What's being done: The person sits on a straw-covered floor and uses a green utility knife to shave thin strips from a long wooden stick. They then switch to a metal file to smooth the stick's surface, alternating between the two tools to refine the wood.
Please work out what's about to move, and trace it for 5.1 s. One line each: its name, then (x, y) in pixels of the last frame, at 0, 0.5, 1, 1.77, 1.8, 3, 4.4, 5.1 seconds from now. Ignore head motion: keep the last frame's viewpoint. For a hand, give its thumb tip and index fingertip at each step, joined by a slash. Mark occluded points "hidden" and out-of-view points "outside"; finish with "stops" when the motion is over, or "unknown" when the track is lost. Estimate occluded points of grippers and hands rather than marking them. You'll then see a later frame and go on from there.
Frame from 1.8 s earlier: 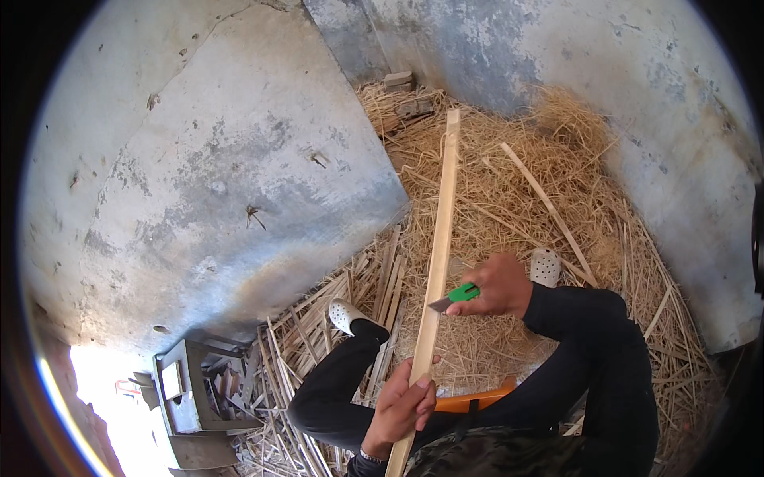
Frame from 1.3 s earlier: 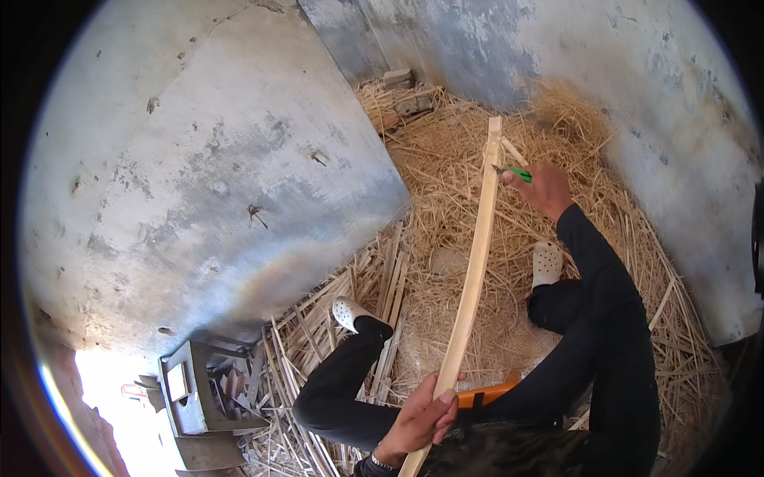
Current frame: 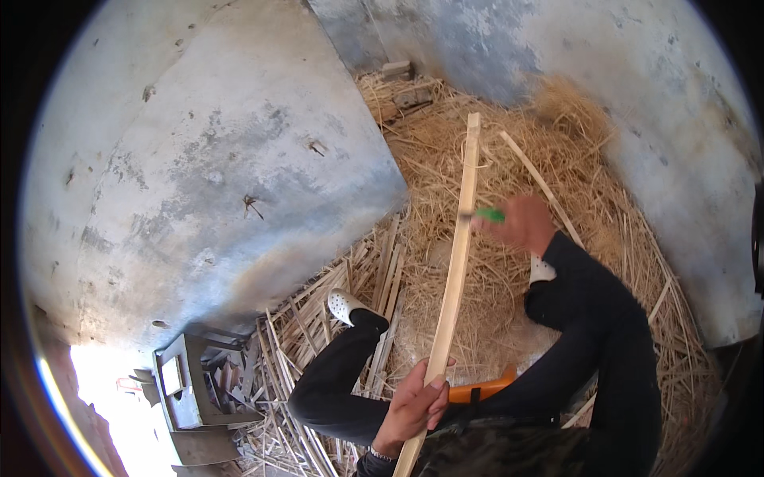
long pale wooden stick: (455, 285) (433, 283) (443, 282) stops
green utility knife: (485, 215) (455, 308) (475, 240) (467, 263) (462, 281) (473, 253) (475, 235) (463, 289)
left hand: (440, 373)/(451, 358) (424, 361)/(441, 348) (426, 365)/(441, 351) (426, 374)/(443, 357) (426, 374)/(443, 357) (438, 359)/(442, 345) (437, 365)/(443, 350) (435, 367)/(437, 351)
right hand: (467, 248)/(497, 245) (450, 306)/(468, 285) (456, 275)/(487, 264) (454, 284)/(483, 269) (454, 286)/(483, 269) (459, 282)/(486, 268) (466, 244)/(484, 234) (450, 317)/(473, 285)

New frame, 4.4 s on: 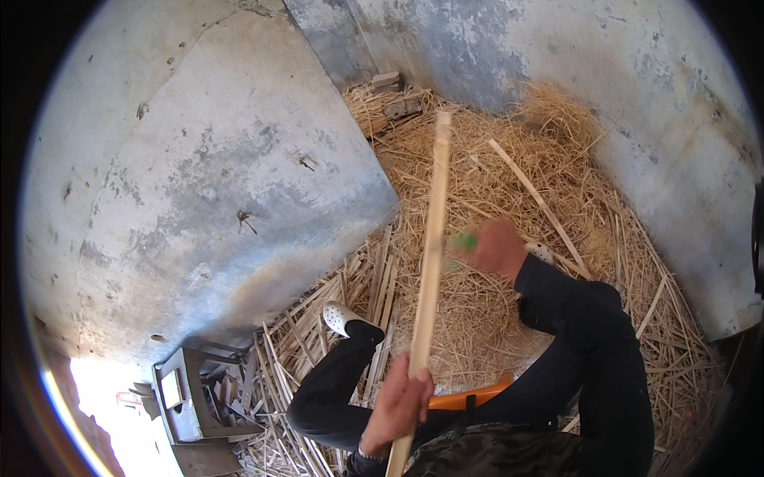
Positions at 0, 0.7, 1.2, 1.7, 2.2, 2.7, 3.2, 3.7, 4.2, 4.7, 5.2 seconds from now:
long pale wooden stick: (430, 284) (430, 286) (428, 289) (448, 299) (437, 295) (426, 287) (435, 293) (431, 291) (435, 297) (423, 298) (453, 306)
green utility knife: (462, 242) (451, 296) (463, 241) (486, 190) (489, 205) (446, 296) (462, 243) (446, 293) (461, 238) (447, 293) (495, 195)
left hand: (427, 371)/(433, 357) (425, 374)/(427, 358) (422, 374)/(426, 357) (435, 395)/(440, 378) (429, 381)/(432, 364) (422, 374)/(419, 347) (427, 380)/(423, 349) (428, 377)/(419, 346) (419, 384)/(415, 351) (417, 379)/(408, 347) (436, 394)/(430, 359)
right hand: (453, 252)/(471, 241) (439, 324)/(462, 292) (447, 264)/(474, 257) (473, 199)/(505, 206) (471, 209)/(505, 225) (439, 304)/(464, 282) (446, 276)/(480, 265) (441, 295)/(475, 280) (442, 271)/(484, 268) (439, 296)/(471, 286) (477, 202)/(504, 218)

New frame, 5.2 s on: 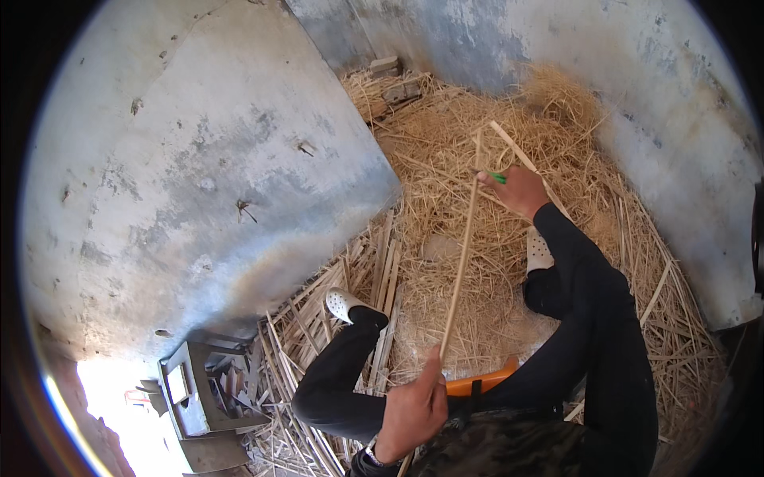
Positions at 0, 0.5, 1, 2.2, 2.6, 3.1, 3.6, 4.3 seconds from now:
long pale wooden stick: (457, 290) (456, 282) (441, 271) (440, 278) (444, 276) (474, 282) (434, 270) (443, 271)
green utility knife: (497, 178) (500, 169) (450, 294) (455, 259) (474, 204) (513, 153) (455, 288) (456, 280)
left hand: (441, 380)/(434, 345) (442, 371)/(440, 339) (429, 356)/(432, 325) (435, 375)/(424, 337) (437, 375)/(426, 332) (454, 394)/(445, 350) (420, 362)/(417, 330) (435, 370)/(424, 333)
right hand: (479, 184)/(507, 201) (481, 177)/(519, 194) (445, 293)/(476, 271) (451, 261)/(474, 250) (457, 225)/(490, 221) (496, 155)/(525, 177) (448, 292)/(481, 268) (443, 289)/(473, 262)

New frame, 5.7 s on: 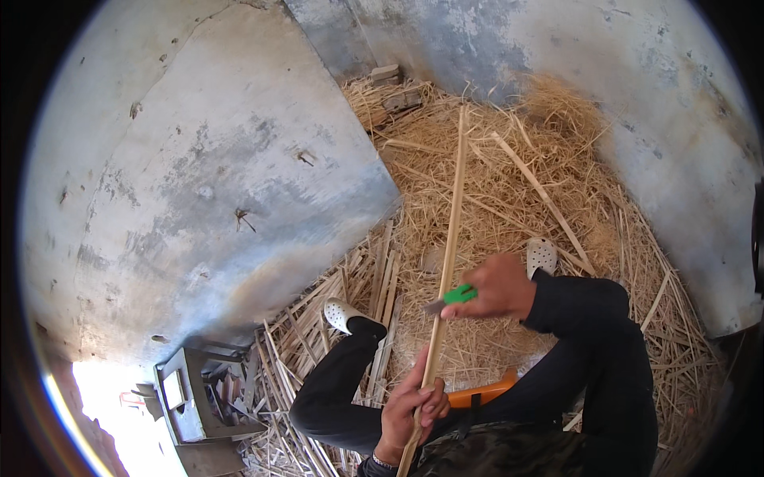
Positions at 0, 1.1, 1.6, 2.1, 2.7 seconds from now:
long pale wooden stick: (445, 283) (466, 293) (436, 282) (442, 283) (457, 291)
green utility knife: (456, 296) (514, 167) (456, 277) (457, 293) (489, 192)
left hand: (426, 388)/(428, 345) (441, 407)/(442, 359) (416, 394)/(426, 343) (421, 398)/(429, 348) (436, 404)/(442, 355)
right hand: (448, 302)/(481, 281) (497, 169)/(530, 193) (446, 302)/(482, 276) (450, 296)/(470, 270) (476, 197)/(512, 205)

